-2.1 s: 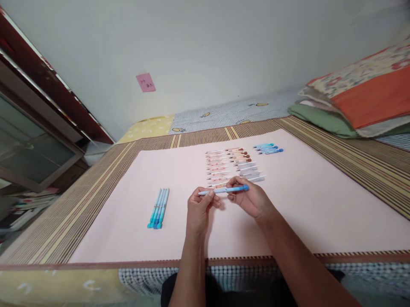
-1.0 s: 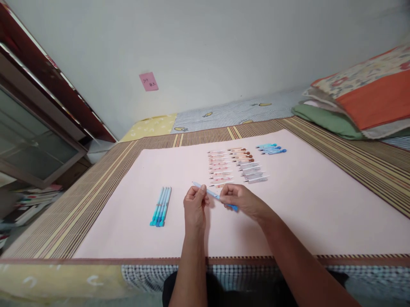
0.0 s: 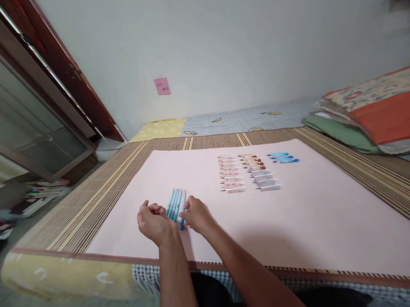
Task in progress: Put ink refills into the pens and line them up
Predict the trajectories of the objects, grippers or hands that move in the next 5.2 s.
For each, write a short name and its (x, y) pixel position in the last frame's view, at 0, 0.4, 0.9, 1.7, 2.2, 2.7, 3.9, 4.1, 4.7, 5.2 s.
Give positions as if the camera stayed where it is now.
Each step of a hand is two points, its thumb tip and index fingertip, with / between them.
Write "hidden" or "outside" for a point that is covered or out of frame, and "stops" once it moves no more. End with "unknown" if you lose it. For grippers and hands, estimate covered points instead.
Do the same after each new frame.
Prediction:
left hand: (147, 204)/(147, 202) (139, 210)/(139, 208) (136, 211)/(136, 212) (142, 205)/(143, 205) (171, 187)/(197, 170) (182, 184)/(204, 172) (205, 188)/(202, 194) (202, 189)/(200, 193) (201, 189)/(200, 191) (199, 185)/(197, 188)
right hand: (182, 215)/(185, 209) (179, 223)/(179, 211) (180, 229)/(177, 216) (181, 229)/(176, 217) (248, 188)/(226, 199) (279, 187)/(245, 186) (248, 202)/(247, 213) (245, 203)/(247, 215) (244, 223)/(244, 233) (295, 159)/(287, 156)

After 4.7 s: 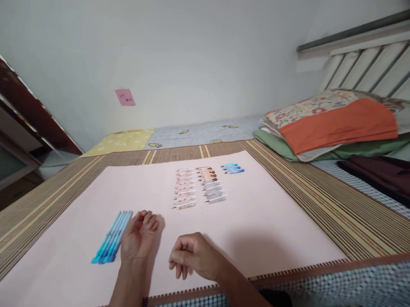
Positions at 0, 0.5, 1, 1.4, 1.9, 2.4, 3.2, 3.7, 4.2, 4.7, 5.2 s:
pale blue pen front barrel: hidden hidden hidden (233, 178) (234, 180) (238, 183) (210, 205) (200, 218) (200, 216) (200, 216) (202, 213)
blue pen rear barrel with dark blue top: (238, 171) (238, 171) hidden hidden hidden hidden (208, 203) (202, 208) (195, 214) stops
right hand: (171, 251)/(175, 261) (240, 172)/(235, 169) (234, 175)/(233, 173) (236, 178)/(235, 177) (237, 181)/(237, 182) (238, 185)/(240, 186) (211, 206)/(213, 207) (204, 212)/(203, 218) (211, 215)/(207, 214) (213, 215)/(210, 216) (209, 217)/(208, 218)

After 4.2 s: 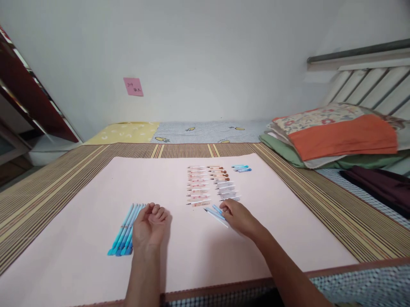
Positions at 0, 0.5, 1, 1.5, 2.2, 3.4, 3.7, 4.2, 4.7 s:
pale blue pen front barrel: (217, 213) (217, 213) (218, 210) (193, 208) (188, 206) (194, 209) (176, 207) (195, 223) (194, 225)
blue pen rear barrel with dark blue top: (220, 210) (227, 212) stops
left hand: (153, 205)/(150, 208) (154, 203)/(153, 206) (173, 201)/(175, 204) (188, 204)/(186, 209) (184, 204)/(183, 206) (192, 205)/(188, 210) (180, 201)/(177, 211) (199, 209)/(199, 214) (198, 209)/(195, 216)
right hand: (225, 213)/(221, 211) (227, 212)/(224, 213) (224, 214)/(224, 215) (203, 204)/(195, 209) (203, 209)/(197, 208) (206, 211)/(203, 197) (206, 208)/(204, 198) (206, 214)/(201, 196) (203, 214)/(198, 198)

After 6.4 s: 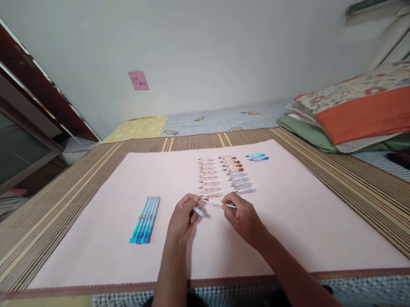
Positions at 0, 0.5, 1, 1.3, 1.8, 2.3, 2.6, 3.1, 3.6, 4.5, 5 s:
pale blue pen front barrel: (197, 210) (200, 211) (199, 209) (192, 203) (192, 200) (198, 205) (207, 206) (210, 215) (214, 226) (202, 212) (194, 210)
blue pen rear barrel with dark blue top: (244, 203) (244, 203) (244, 203) (244, 203) (244, 203) (244, 203) (244, 203) (244, 203) (242, 203) (239, 202) (250, 189)
white ink refill: (219, 204) (218, 204) (213, 207) (214, 205) (215, 205) (223, 202) (223, 203) (222, 204) (221, 206) (203, 196) (193, 194)
left hand: (199, 195)/(198, 202) (203, 196)/(200, 202) (201, 196)/(201, 197) (191, 192)/(193, 193) (191, 192)/(192, 191) (202, 197)/(202, 198) (212, 204)/(212, 209) (227, 217)/(226, 220) (222, 204)/(225, 215) (206, 195)/(208, 204) (195, 191)/(200, 201)
right hand: (225, 205)/(226, 209) (224, 205)/(223, 208) (213, 207)/(214, 210) (217, 205)/(216, 205) (219, 205)/(217, 206) (228, 203)/(227, 204) (232, 201)/(231, 203) (223, 213)/(214, 194) (224, 199)/(217, 199) (242, 204)/(243, 206) (248, 188)/(247, 189)

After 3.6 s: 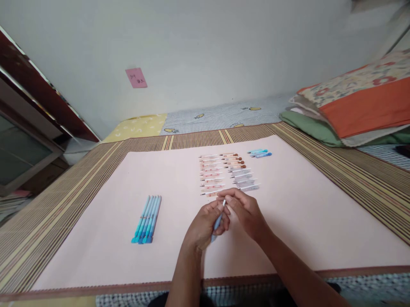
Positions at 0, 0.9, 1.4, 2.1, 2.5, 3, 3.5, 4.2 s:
pale blue pen front barrel: (217, 225) (205, 211) (196, 209) (201, 208) (203, 207) (205, 204) (201, 209) (198, 209)
blue pen rear barrel with dark blue top: (244, 201) (241, 199) (253, 186) (234, 192) (238, 200) (222, 197) (211, 197) (208, 198)
white ink refill: (224, 205) (205, 194) (195, 192) (202, 196) (203, 196) (205, 195) (197, 195) (196, 195)
left hand: (225, 203)/(228, 214) (208, 194)/(210, 202) (196, 189)/(202, 199) (208, 194)/(209, 203) (213, 198)/(212, 202) (219, 200)/(217, 196) (208, 193)/(209, 194) (207, 194)/(209, 195)
right hand: (226, 197)/(219, 197) (245, 201)/(247, 203) (251, 185)/(250, 186) (237, 188)/(240, 193) (235, 190)/(237, 199) (224, 195)/(220, 197) (223, 195)/(217, 198) (283, 171)/(278, 172)

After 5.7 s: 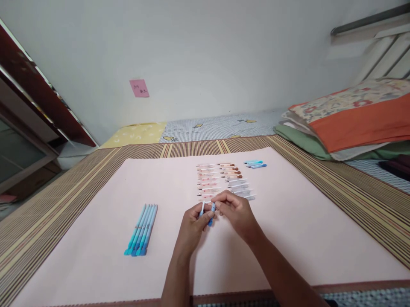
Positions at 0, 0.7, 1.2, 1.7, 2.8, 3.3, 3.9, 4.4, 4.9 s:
pale blue pen front barrel: (201, 217) (191, 215) (192, 213) (197, 214) (207, 228) (205, 232) (208, 215) (214, 209) (213, 206)
blue pen rear barrel with dark blue top: (212, 215) (199, 203) (207, 204) (216, 200) (212, 203) (210, 201) (215, 195) (228, 189) (231, 188)
white ink refill: (203, 206) (188, 202) (191, 203) (200, 206) hidden hidden hidden hidden hidden
left hand: (215, 210)/(216, 214) (199, 202)/(201, 201) (207, 204)/(204, 206) (202, 207)/(207, 212) (209, 209)/(210, 217) (211, 211)/(209, 211) (209, 209)/(205, 198) (216, 210)/(213, 216) (212, 202)/(216, 210)
right hand: (217, 203)/(212, 203) (200, 212)/(199, 211) (207, 205)/(209, 207) (215, 198)/(216, 199) (209, 208)/(207, 210) (207, 213)/(204, 216) (206, 206)/(214, 212) (218, 197)/(216, 199) (221, 194)/(218, 196)

